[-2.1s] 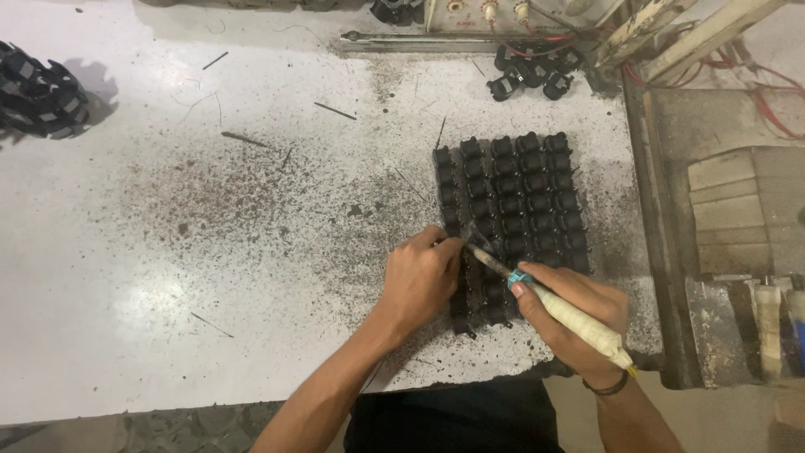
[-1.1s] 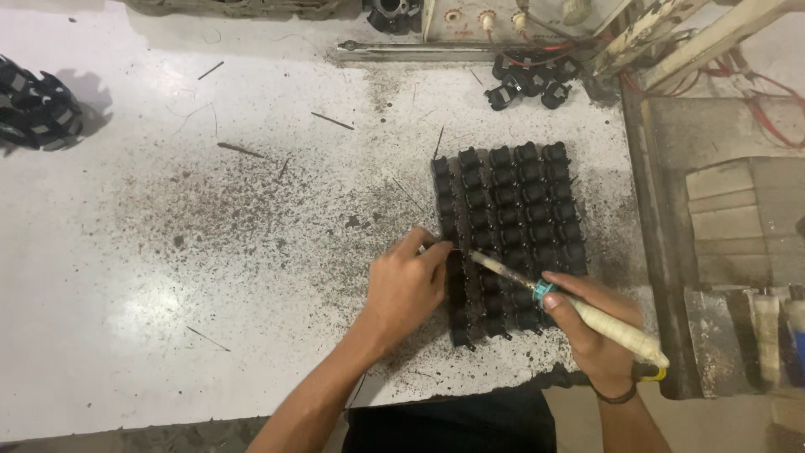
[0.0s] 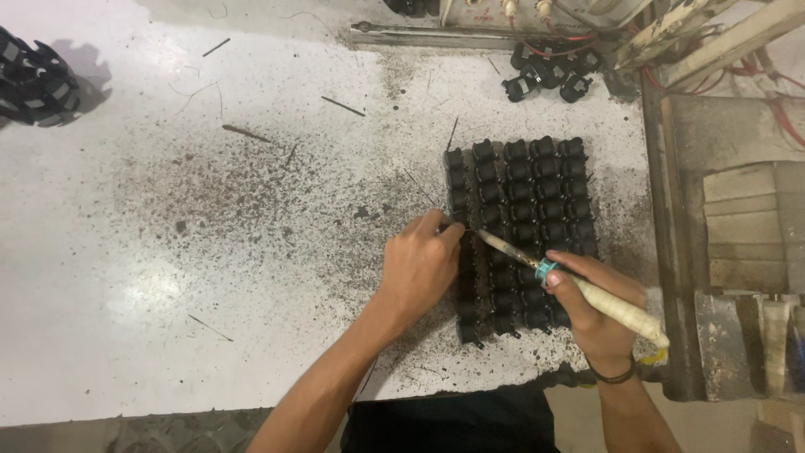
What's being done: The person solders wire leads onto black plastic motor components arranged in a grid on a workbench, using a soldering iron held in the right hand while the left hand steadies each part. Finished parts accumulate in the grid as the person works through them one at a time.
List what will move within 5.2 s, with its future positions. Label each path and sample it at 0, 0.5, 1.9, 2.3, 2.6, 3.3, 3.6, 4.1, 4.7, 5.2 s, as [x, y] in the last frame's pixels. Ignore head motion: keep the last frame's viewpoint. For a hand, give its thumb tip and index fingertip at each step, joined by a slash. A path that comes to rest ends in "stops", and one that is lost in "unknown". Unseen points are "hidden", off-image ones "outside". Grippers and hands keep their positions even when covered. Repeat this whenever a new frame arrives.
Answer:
soldering iron with teal collar and taped handle: [576, 287] [560, 286] [562, 260] [559, 257] [585, 246] [567, 227] [561, 220] [590, 219] [566, 200] [557, 198]
left hand: [449, 236]/[457, 226] [457, 242]/[462, 230] [451, 224]/[458, 212] [459, 217]/[461, 209] [428, 189]/[450, 178] [450, 204]/[458, 191] [453, 199]/[458, 190] [437, 184]/[452, 186] [443, 176]/[452, 164] [450, 173]/[454, 166]
right hand: [552, 271]/[556, 249] [528, 266]/[536, 247] [535, 245]/[540, 226] [528, 243]/[534, 222] [556, 232]/[559, 210] [541, 220]/[545, 198] [533, 213]/[537, 193] [557, 206]/[560, 184] [543, 192]/[542, 171] [531, 191]/[535, 170]

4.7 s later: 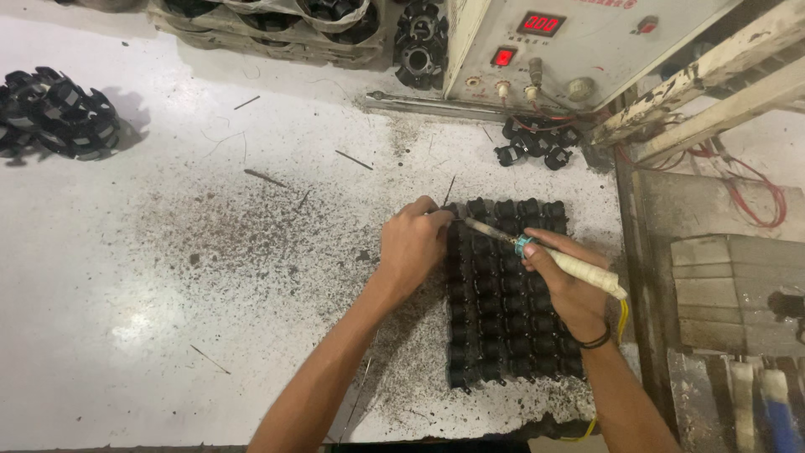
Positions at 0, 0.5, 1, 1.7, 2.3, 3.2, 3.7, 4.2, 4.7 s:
soldering iron with teal collar and taped handle: [548, 257] [540, 255] [538, 250] outside [705, 410] stops
soldering iron with cream handle and green cord: [742, 393] [742, 393] [742, 393] [742, 393] [742, 393] [616, 442] [579, 400] [614, 396] [541, 446]
left hand: [439, 227]/[448, 217] [445, 224]/[450, 218] [447, 227]/[453, 220] [420, 234]/[430, 225] [510, 431]/[517, 437] outside [587, 435]/[596, 431] [567, 435]/[585, 428] [439, 384]/[451, 373]
right hand: [529, 248]/[528, 229] [518, 246]/[521, 227] [516, 240]/[521, 225] outside/[726, 428] [692, 422]/[700, 412] [588, 446]/[608, 434] [563, 416]/[590, 405] [645, 423]/[595, 364] [528, 443]/[527, 419]

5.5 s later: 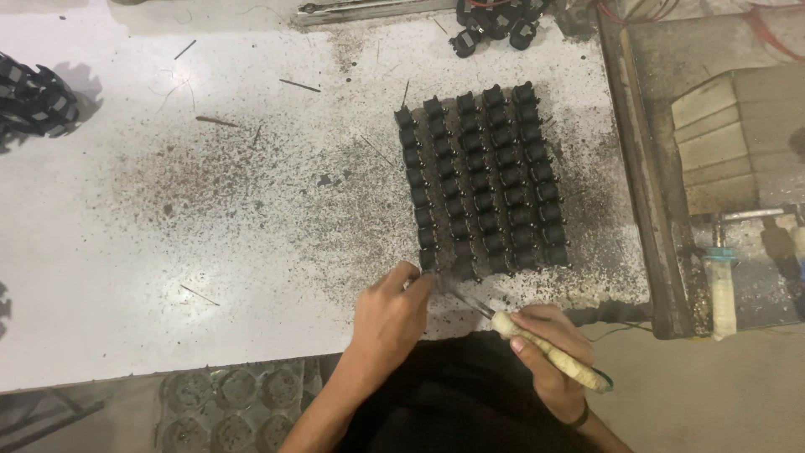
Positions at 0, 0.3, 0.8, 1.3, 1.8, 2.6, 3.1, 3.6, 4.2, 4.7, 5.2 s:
soldering iron with cream handle and green cord: [526, 337] [533, 333] [528, 337] [531, 334] [534, 317] [521, 316] [530, 310] [526, 311] [540, 286] [518, 289] [528, 285]
left hand: [421, 292]/[432, 280] [428, 294]/[432, 281] [426, 293]/[430, 281] [426, 290]/[430, 280] [406, 278]/[418, 255] [420, 270]/[430, 256] [420, 269]/[430, 256] [424, 267]/[429, 259] [398, 256]/[403, 241] [419, 247]/[429, 235] [422, 250]/[430, 236]
right hand: [518, 338]/[515, 315] [521, 337]/[521, 313] [522, 337]/[522, 312] [525, 335]/[521, 313] [532, 316]/[528, 296] [516, 315]/[517, 293] [523, 311]/[522, 288] [524, 308]/[521, 287] [548, 287]/[539, 267] [524, 292]/[519, 273] [534, 290]/[525, 272]

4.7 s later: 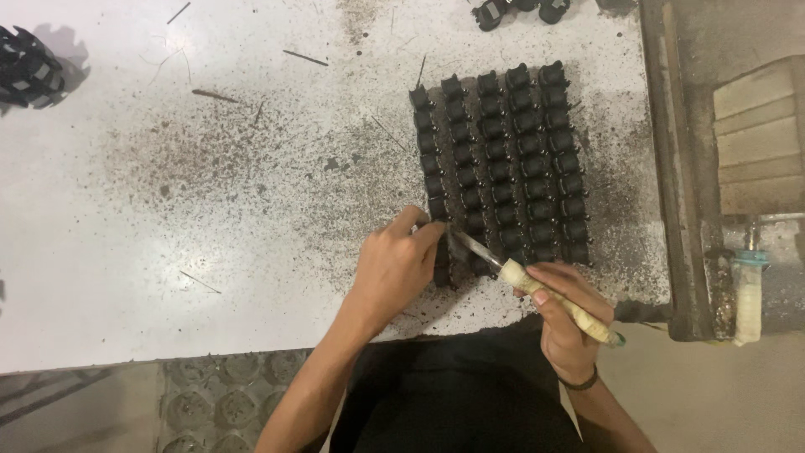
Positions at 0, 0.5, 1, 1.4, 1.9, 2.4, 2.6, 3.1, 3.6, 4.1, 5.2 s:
soldering iron with cream handle and green cord: [535, 288] [546, 283] [539, 288] [564, 276] [542, 262] [539, 253] [538, 256] [545, 252] [569, 237] [535, 227] [540, 221]
left hand: [430, 238]/[441, 226] [433, 242]/[442, 227] [428, 234]/[440, 225] [436, 234]/[437, 230] [424, 215]/[438, 198] [435, 215]/[439, 207] [432, 215]/[439, 208] [430, 217]/[439, 206] [426, 214]/[436, 206] [420, 196]/[435, 180] [429, 191]/[438, 182]
right hand: [539, 289]/[535, 269] [549, 288]/[542, 269] [545, 288]/[539, 269] [567, 279]/[557, 258] [547, 262]/[541, 243] [548, 254]/[538, 238] [547, 256]/[539, 240] [550, 255]/[543, 239] [576, 238]/[565, 222] [542, 231]/[534, 214] [546, 226]/[537, 210]

